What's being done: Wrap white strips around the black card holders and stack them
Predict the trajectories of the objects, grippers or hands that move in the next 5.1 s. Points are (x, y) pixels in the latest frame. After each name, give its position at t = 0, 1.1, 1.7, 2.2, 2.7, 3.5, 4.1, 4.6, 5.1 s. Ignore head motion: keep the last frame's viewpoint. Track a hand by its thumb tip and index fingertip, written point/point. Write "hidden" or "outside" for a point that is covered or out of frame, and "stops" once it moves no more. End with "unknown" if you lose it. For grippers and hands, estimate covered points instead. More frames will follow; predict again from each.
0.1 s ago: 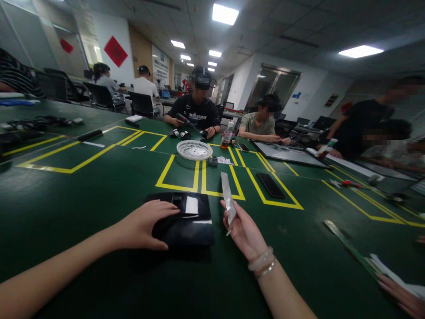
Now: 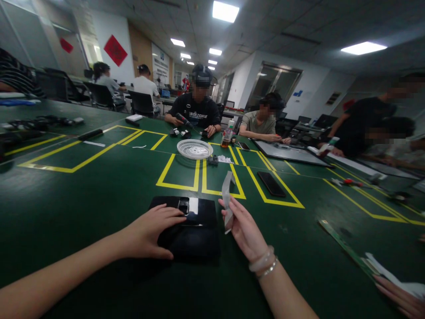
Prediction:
white flat ribbon strip: (227, 180) (162, 229) (132, 193) (75, 183) (104, 197) (163, 227) (169, 216) (212, 176) (188, 183)
glossy black holder plate: (183, 227) (180, 222) (148, 182) (70, 177) (71, 179) (71, 179) (71, 179) (116, 178) (179, 222)
left hand: (169, 258)/(187, 220) (169, 255)/(186, 216) (147, 202)/(147, 174) (99, 179)/(77, 169) unknown
right hand: (231, 201)/(228, 195) (202, 240)/(195, 232) (209, 231)/(203, 227) (207, 233)/(207, 234) (212, 231)/(209, 231) (203, 244)/(203, 237) (208, 233)/(203, 226) (235, 199)/(234, 193) (218, 210)/(215, 199)

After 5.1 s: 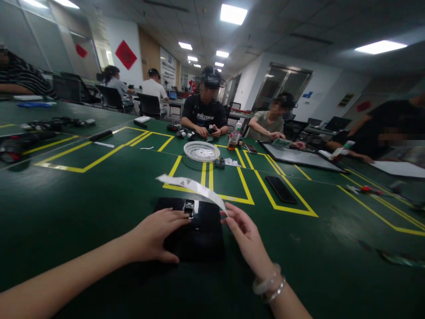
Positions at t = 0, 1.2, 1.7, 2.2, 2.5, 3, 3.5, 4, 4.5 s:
white flat ribbon strip: (196, 187) (166, 233) (166, 234) (164, 233) (125, 190) (108, 188) (92, 187) (173, 235) (209, 185)
glossy black holder plate: (187, 229) (187, 227) (187, 227) (183, 225) (140, 179) (107, 180) (66, 181) stops
left hand: (177, 259)/(191, 224) (177, 251)/(189, 229) (173, 263)/(190, 212) (173, 255)/(190, 213) (143, 195)/(143, 173) unknown
right hand: (227, 217)/(224, 204) (204, 252)/(195, 242) (208, 247)/(195, 239) (216, 234)/(205, 225) (216, 235)/(206, 225) (218, 235)/(209, 228) (217, 235)/(207, 228) (208, 253)/(204, 247) (233, 212)/(231, 209)

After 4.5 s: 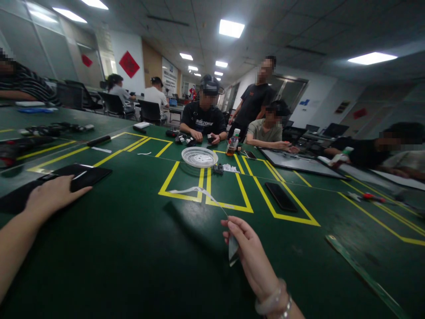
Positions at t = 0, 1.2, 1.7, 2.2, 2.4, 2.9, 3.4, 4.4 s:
white flat ribbon strip: (205, 192) (207, 188) (156, 247) (159, 248) (159, 248) (158, 248) (96, 190) (119, 195)
glossy black holder plate: (54, 186) (183, 241) (179, 239) (179, 239) (179, 239) (177, 238) (98, 180) (70, 188)
left hand: (92, 185)/(74, 184) (173, 269)/(187, 238) (172, 259)/(175, 254) (172, 277)/(187, 230) (171, 276)/(187, 230) (172, 272)/(188, 230) (117, 189)/(109, 175) (132, 198)/(137, 187)
right hand: (229, 221)/(228, 217) (217, 234)/(210, 221) (206, 261)/(193, 255) (204, 262)/(188, 253) (203, 265)/(186, 255) (210, 253)/(194, 237) (209, 252)/(198, 241) (208, 254)/(199, 245)

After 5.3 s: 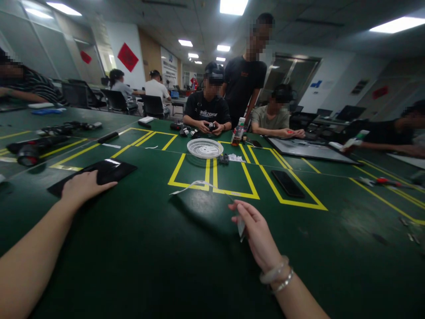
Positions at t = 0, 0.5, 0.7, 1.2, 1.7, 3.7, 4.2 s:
white flat ribbon strip: (209, 185) (219, 167) (215, 169) (174, 217) (173, 227) (85, 186) (93, 185)
glossy black holder plate: (93, 178) (166, 191) (188, 219) (189, 221) (189, 221) (86, 178) (85, 180)
left hand: (117, 181)/(98, 178) (164, 207)/(164, 184) (182, 244)/(191, 211) (182, 224)/(193, 219) (182, 241)/(190, 232) (112, 180)/(97, 173) (112, 182)/(107, 171)
right hand: (238, 205)/(234, 201) (245, 202)/(241, 195) (242, 203)/(240, 193) (214, 233)/(206, 223) (213, 242)/(203, 236) (220, 232)/(215, 224) (220, 234)/(215, 226)

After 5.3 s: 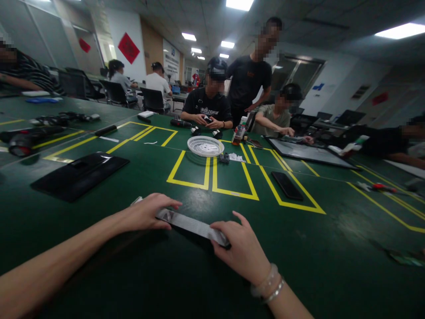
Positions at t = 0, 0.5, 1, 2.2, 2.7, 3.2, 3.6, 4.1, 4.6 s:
white flat ribbon strip: (179, 220) (192, 200) (215, 182) (180, 212) (173, 228) (172, 229) (170, 225) (111, 177) (84, 180)
glossy black holder plate: (81, 175) (81, 172) (94, 172) (190, 223) (190, 223) (190, 223) (187, 220) (118, 168) (84, 173)
left hand: (169, 221)/(179, 202) (109, 175)/(90, 169) (118, 176)/(101, 165) (176, 218)/(194, 213) (176, 231)/(189, 231) (177, 257)/(195, 222) (179, 245)/(195, 212) (133, 180)/(128, 167) (108, 174)/(101, 173)
right hand: (216, 240)/(210, 229) (225, 221)/(225, 213) (242, 206)/(241, 201) (220, 228)/(215, 221) (218, 242)/(205, 235) (209, 246)/(201, 238) (220, 230)/(211, 215) (218, 231)/(211, 225) (217, 233)/(211, 229)

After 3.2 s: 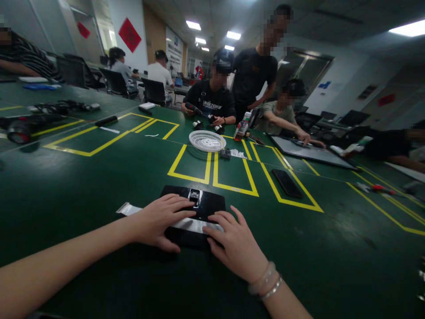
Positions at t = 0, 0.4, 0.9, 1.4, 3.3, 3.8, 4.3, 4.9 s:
white flat ribbon strip: (173, 222) (171, 217) (112, 168) (85, 170) (218, 175) (230, 165) (183, 202) (170, 223)
glossy black holder plate: (190, 216) (188, 212) (119, 159) (85, 163) hidden (175, 196) (191, 218) (191, 218)
left hand: (177, 248)/(195, 215) (180, 237)/(196, 206) (135, 172)/(129, 158) (109, 165)/(102, 164) unknown
right hand: (209, 238)/(202, 230) (220, 224)/(212, 209) (218, 225)/(212, 219) (217, 227)/(211, 222) (243, 200)/(241, 195) (250, 198)/(249, 192) (215, 225)/(213, 213) (207, 243)/(200, 236)

